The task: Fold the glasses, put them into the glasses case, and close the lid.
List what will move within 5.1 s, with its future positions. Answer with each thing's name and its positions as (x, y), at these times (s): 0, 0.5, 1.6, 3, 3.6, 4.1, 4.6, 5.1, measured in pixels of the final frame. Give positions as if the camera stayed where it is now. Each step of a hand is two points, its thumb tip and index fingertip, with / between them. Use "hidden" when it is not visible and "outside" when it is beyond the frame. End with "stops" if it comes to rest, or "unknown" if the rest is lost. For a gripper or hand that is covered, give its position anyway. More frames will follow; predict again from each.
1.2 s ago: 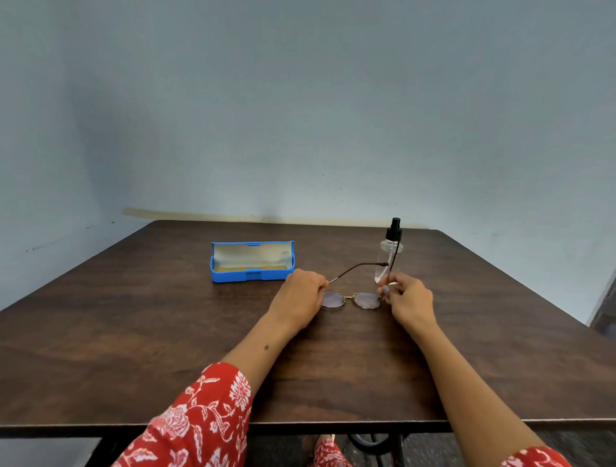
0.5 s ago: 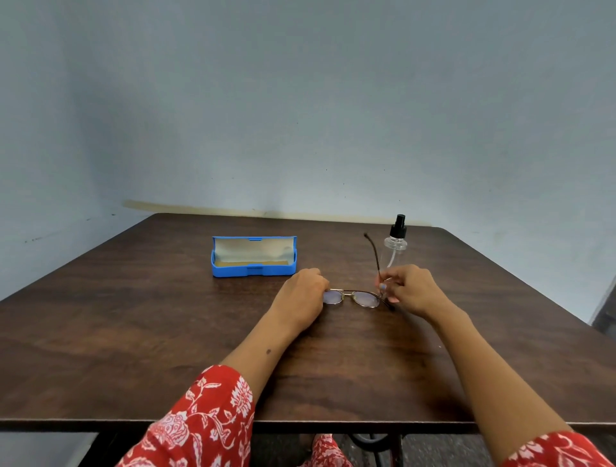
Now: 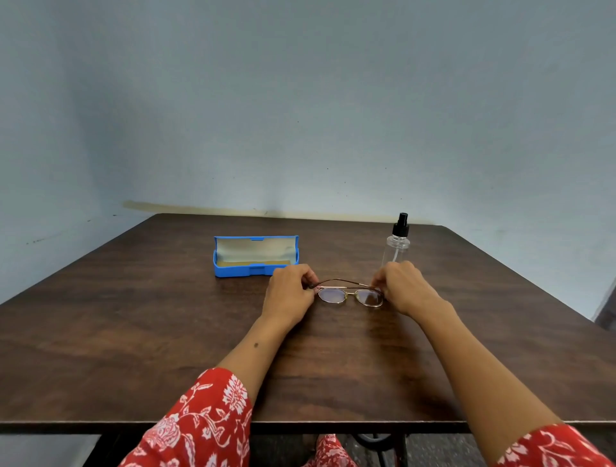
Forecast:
metal-framed glasses: (350, 295) (351, 295) (270, 254) (255, 260) (256, 262) stops
blue glasses case: (256, 259) (256, 259) (256, 259) (256, 259) (256, 259) (256, 259) (266, 258) (311, 263)
left hand: (316, 288)/(319, 284) (307, 299)/(322, 289) (234, 266)/(238, 257) (222, 256)/(221, 254) (222, 257)/(222, 258) (212, 248)/(215, 242) (221, 218)/(224, 231) (276, 222)/(267, 229)
right hand: (388, 285)/(372, 286) (390, 286)/(375, 288) (305, 264)/(299, 253) (289, 256)/(291, 253) (291, 258)/(291, 258) (305, 240)/(317, 236) (291, 232)/(308, 233) (340, 236)/(352, 242)

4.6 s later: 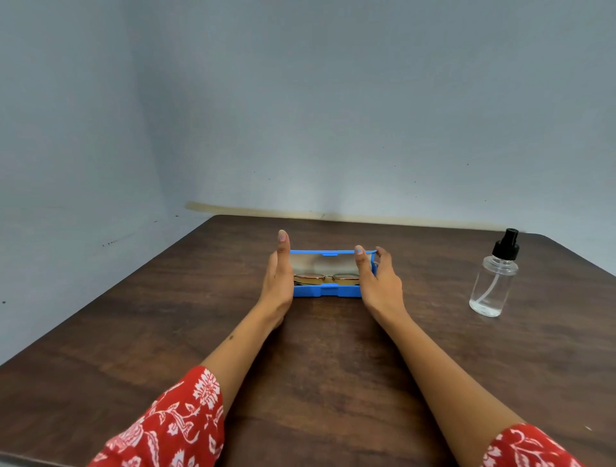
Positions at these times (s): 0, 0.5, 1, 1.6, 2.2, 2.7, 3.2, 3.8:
blue glasses case: (329, 275) (383, 284) (380, 286) (379, 287) (378, 287) (379, 287) (383, 289) (385, 290)
left hand: (283, 231)/(282, 240) (344, 236)/(329, 240) (359, 262)/(340, 256) (362, 276)/(338, 257) (361, 282)/(337, 260) (361, 282)/(335, 256) (370, 276)/(331, 246) (384, 275)/(355, 242)
right hand: (359, 246)/(376, 245) (420, 253)/(431, 257) (413, 271)/(422, 262) (397, 275)/(422, 267) (393, 280)/(423, 269) (393, 283)/(424, 269) (475, 253)/(492, 259) (470, 278)/(505, 274)

